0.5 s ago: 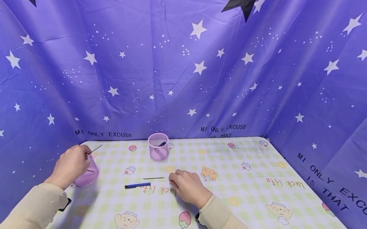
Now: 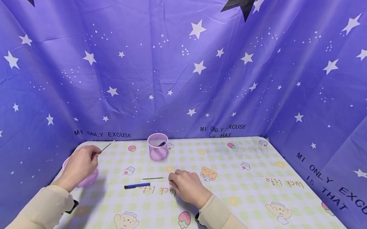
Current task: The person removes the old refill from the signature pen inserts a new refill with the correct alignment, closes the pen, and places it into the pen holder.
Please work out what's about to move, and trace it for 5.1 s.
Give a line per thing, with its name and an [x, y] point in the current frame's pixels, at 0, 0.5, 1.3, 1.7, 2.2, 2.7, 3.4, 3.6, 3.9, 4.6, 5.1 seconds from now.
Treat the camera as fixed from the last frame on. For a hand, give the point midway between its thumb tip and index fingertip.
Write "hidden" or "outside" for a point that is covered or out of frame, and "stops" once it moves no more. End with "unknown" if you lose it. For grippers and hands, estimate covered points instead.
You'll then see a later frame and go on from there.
thin pen refill with dark ink: [105, 148] [117, 154] [126, 156] [131, 156] [137, 157] [140, 159] [144, 161] [145, 163] [146, 165] [148, 168] [150, 169]
left hand: [102, 155] [115, 160] [126, 164] [132, 165] [139, 166] [143, 165] [148, 164] [148, 163] [150, 162] [153, 161] [153, 162]

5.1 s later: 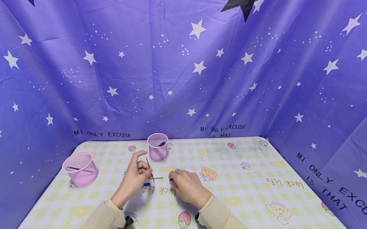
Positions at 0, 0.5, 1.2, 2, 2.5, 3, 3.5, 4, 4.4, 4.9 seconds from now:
thin pen refill with dark ink: [150, 169] [149, 169] [149, 168] [152, 171] [155, 171] [156, 172] [158, 173] [161, 175] stops
left hand: [153, 162] [151, 162] [148, 163] [150, 165] [152, 167] [153, 167] [156, 169] [157, 169] [158, 170] [162, 173]

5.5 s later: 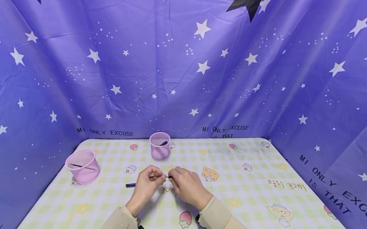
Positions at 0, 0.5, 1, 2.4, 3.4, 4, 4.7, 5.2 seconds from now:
blue pen barrel: [131, 185] [131, 185] [131, 185] [131, 185] [131, 185] [146, 183] stops
left hand: [167, 177] [168, 177] [167, 177] [161, 173] [150, 179] [145, 184] [146, 187] [145, 187]

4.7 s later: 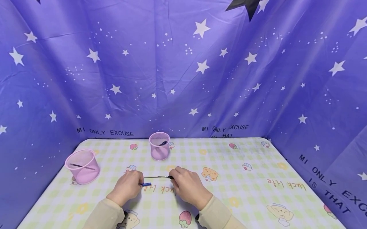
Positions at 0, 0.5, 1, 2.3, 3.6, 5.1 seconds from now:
blue pen barrel: [146, 184] [145, 184] [146, 183] [148, 179] [150, 180] [158, 182]
left hand: [145, 186] [144, 187] [145, 186] [148, 181] [149, 182] [158, 185]

